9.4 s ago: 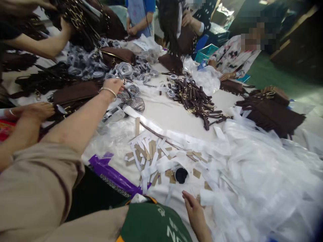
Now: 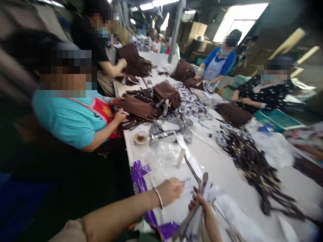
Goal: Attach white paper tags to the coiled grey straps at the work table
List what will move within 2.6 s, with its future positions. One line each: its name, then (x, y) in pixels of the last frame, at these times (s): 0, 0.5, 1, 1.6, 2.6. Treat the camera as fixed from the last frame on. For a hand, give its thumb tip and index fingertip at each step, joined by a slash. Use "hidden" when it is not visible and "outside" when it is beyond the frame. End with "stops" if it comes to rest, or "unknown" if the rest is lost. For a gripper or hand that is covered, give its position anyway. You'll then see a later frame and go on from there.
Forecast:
bunch of white and brown paper strips: (196, 207) outside (205, 212) outside outside
left hand: (185, 190)/(187, 188) (197, 198)/(194, 192) unknown
right hand: (199, 193)/(197, 187) (240, 227)/(236, 221) (208, 198)/(206, 201) outside/(239, 234) outside

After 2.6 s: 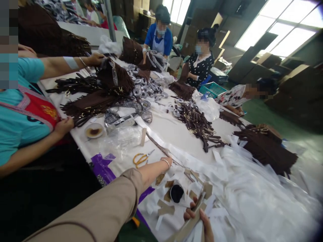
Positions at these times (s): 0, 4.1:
right hand: (201, 211)/(197, 201) (174, 170)/(174, 170)

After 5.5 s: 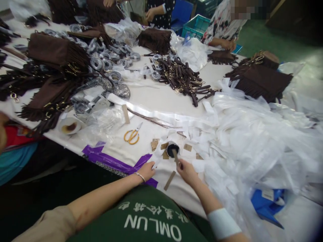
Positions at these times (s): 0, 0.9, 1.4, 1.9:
small white and brown paper strip: (176, 157) (150, 161) (154, 159) (153, 128)
left hand: (154, 169)/(155, 169) (154, 167)/(156, 169) (156, 157)/(158, 163) (156, 129)/(157, 132)
right hand: (180, 165)/(178, 160) (144, 174)/(143, 174) (153, 162)/(151, 164) (178, 134)/(176, 133)

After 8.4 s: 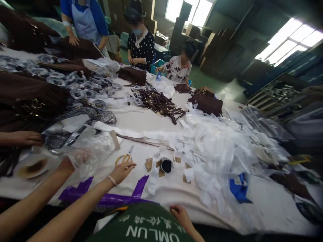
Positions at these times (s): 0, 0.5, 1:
left hand: (131, 166)/(134, 166) (129, 163)/(125, 162) (126, 166)/(123, 168)

